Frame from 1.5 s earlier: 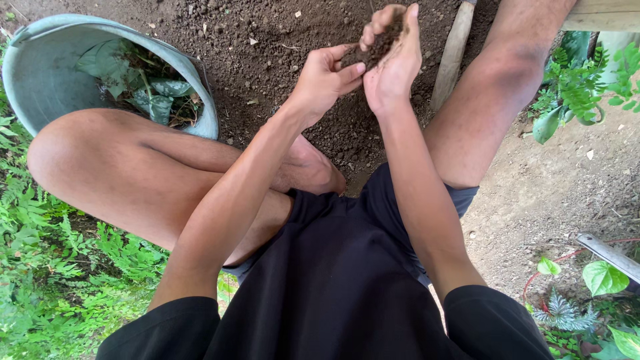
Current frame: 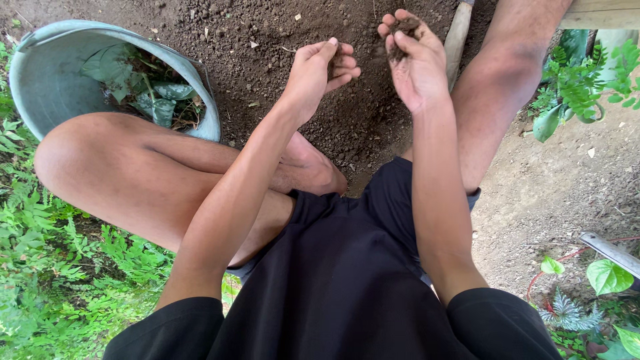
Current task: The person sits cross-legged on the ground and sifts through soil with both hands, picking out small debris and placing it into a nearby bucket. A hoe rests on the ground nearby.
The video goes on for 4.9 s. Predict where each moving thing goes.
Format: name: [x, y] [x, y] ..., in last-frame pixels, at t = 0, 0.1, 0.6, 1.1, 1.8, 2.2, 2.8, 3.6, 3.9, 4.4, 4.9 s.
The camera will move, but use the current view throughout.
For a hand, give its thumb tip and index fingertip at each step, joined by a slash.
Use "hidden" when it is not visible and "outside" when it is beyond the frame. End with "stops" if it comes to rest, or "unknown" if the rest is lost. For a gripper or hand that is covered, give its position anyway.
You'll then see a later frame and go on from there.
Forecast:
handful of dark soil: [402, 40] [417, 35] [429, 56] [423, 51] [430, 45] hidden hidden hidden hidden hidden hidden
left hand: [329, 39]/[349, 55] [333, 39]/[351, 43] [336, 40]/[353, 46] [332, 40]/[349, 44] [332, 45]/[346, 40] [340, 55]/[357, 51] [337, 43]/[330, 70] [346, 58]/[341, 58] [347, 55]/[336, 55] [347, 75]/[338, 72] [347, 72]/[337, 65]
right hand: [407, 26]/[400, 22] [406, 22]/[402, 16] [445, 19]/[427, 47] [432, 22]/[423, 32] [437, 23]/[425, 27] [426, 21]/[411, 42] [433, 7]/[421, 41] [357, 50]/[363, 32] [370, 31]/[374, 32] [293, 42]/[303, 37] [327, 16]/outside

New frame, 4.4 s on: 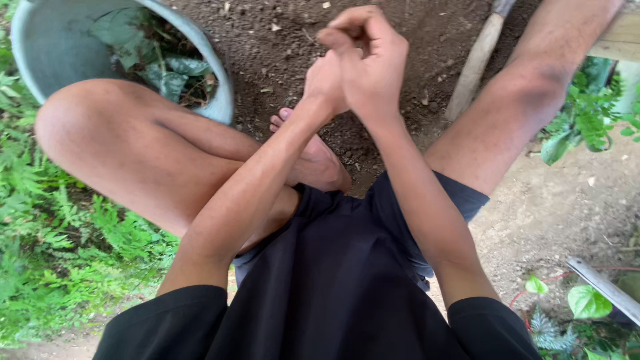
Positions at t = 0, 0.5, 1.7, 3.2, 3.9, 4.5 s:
left hand: [368, 74]/[359, 69] [370, 71]/[359, 62] [348, 72]/[334, 69] [362, 18]/[369, 13] [354, 22]/[361, 9] [373, 23]/[378, 30]
right hand: [325, 33]/[335, 29] [359, 10]/outside [405, 50]/[405, 53] [396, 47]/[397, 51] outside [405, 13]/[407, 3]

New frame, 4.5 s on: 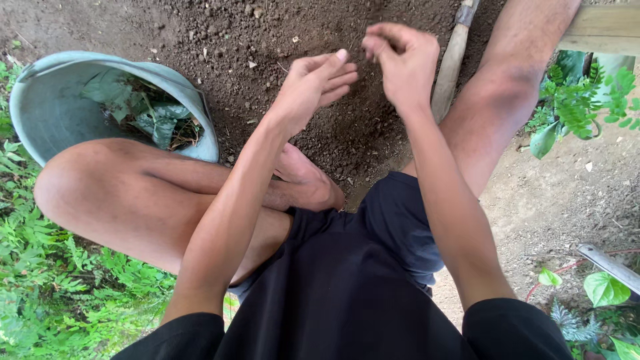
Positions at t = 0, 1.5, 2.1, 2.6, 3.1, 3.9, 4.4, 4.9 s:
left hand: [339, 53]/[346, 57] [358, 75]/[357, 86] [353, 76]/[365, 84] [339, 70]/[351, 68] [334, 62]/[350, 65] [356, 86]/[361, 90] [350, 70]/[356, 84] [355, 87]/[352, 75]
right hand: [368, 39]/[369, 30] outside [367, 82]/[369, 73] [368, 80]/[363, 56] [432, 10]/[433, 1] [401, 61]/[364, 53] [397, 59]/[379, 50] [384, 60]/[351, 48]

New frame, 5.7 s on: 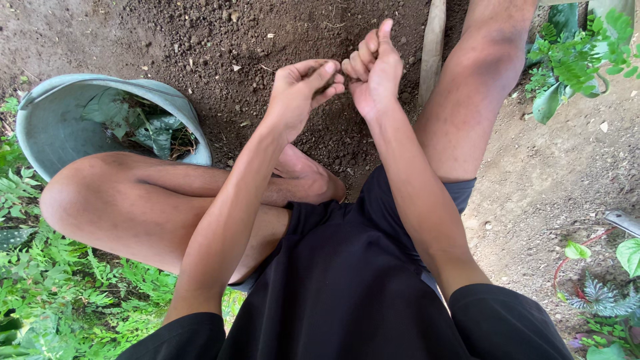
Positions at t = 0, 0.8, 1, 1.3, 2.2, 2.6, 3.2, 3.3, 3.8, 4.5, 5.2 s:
handful of dark soil: [364, 66] [356, 56] [366, 63] hidden hidden hidden hidden hidden hidden hidden hidden
handful of lumpy soil clods: hidden hidden hidden hidden hidden hidden hidden hidden [293, 84] [302, 71] [307, 73]
left hand: [328, 65]/[338, 64] [301, 42]/[319, 53] [314, 52]/[323, 51] [322, 63]/[333, 58] [315, 52]/[324, 62] [304, 44]/[317, 64] [302, 74]/[261, 49] [310, 86]/[265, 56] [297, 71]/[296, 73] [290, 47]/[320, 39] [296, 50]/[319, 50]
right hand: [391, 21]/[372, 48] [368, 37]/[354, 33] [384, 17]/[365, 41] [398, 19]/[382, 59] [352, 30]/[345, 53] [315, 62]/[310, 52] [379, 9]/outside [385, 4]/outside [395, 16]/[386, 32] [340, 37]/[335, 24] [321, 66]/[317, 54]

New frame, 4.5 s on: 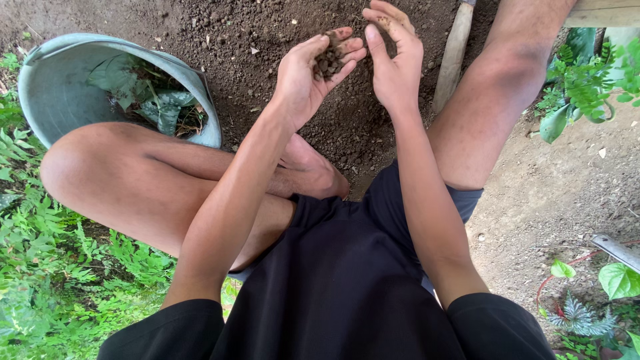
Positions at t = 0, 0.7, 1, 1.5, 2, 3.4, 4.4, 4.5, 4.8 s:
handful of lumpy soil clods: [327, 60] [330, 63] [327, 62] [343, 74] [344, 78] [349, 67] [343, 83] [339, 83] [337, 82]
left hand: [318, 34]/[350, 30] [323, 39]/[346, 42] [319, 36]/[343, 42] [344, 53]/[363, 48] [347, 51]/[364, 61] [343, 67]/[365, 41] [345, 61]/[357, 70] stops
right hand: [372, 30]/[368, 16] [347, 57]/[345, 45] [347, 67]/[344, 43] [358, 56]/[360, 49] [358, 71]/[364, 54] [374, 62]/[370, 34] [364, 72]/[362, 56] [362, 71]/[358, 56] [359, 78]/[363, 66]

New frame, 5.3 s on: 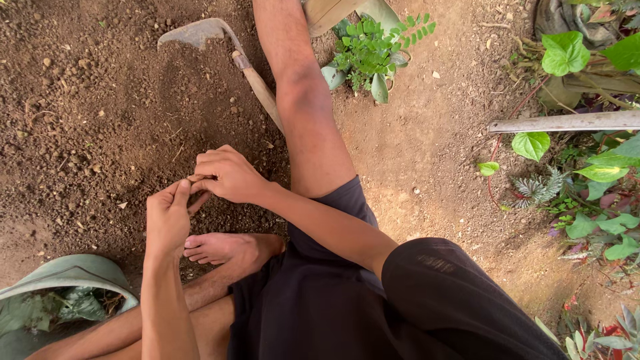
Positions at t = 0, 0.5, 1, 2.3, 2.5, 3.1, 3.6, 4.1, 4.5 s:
handful of lumpy soil clods: [193, 198] [181, 200] [172, 196] [165, 190] [165, 185] [176, 192] [177, 186] [170, 186] [178, 193]
left hand: [184, 181]/[202, 179] [172, 182]/[185, 178] [179, 181]/[183, 185] [166, 181]/[167, 166] [176, 180]/[170, 163] [168, 172]/[180, 171] [168, 174]/[180, 164] [177, 179]/[176, 163] [171, 174]/[180, 169]
right hand: [194, 187]/[199, 182] [188, 187]/[178, 177] [185, 194]/[169, 180] [190, 158]/[183, 155] [192, 161]/[187, 161] [188, 170]/[188, 163] [191, 149]/[186, 149] [188, 147]/[189, 151] [187, 184]/[169, 164]

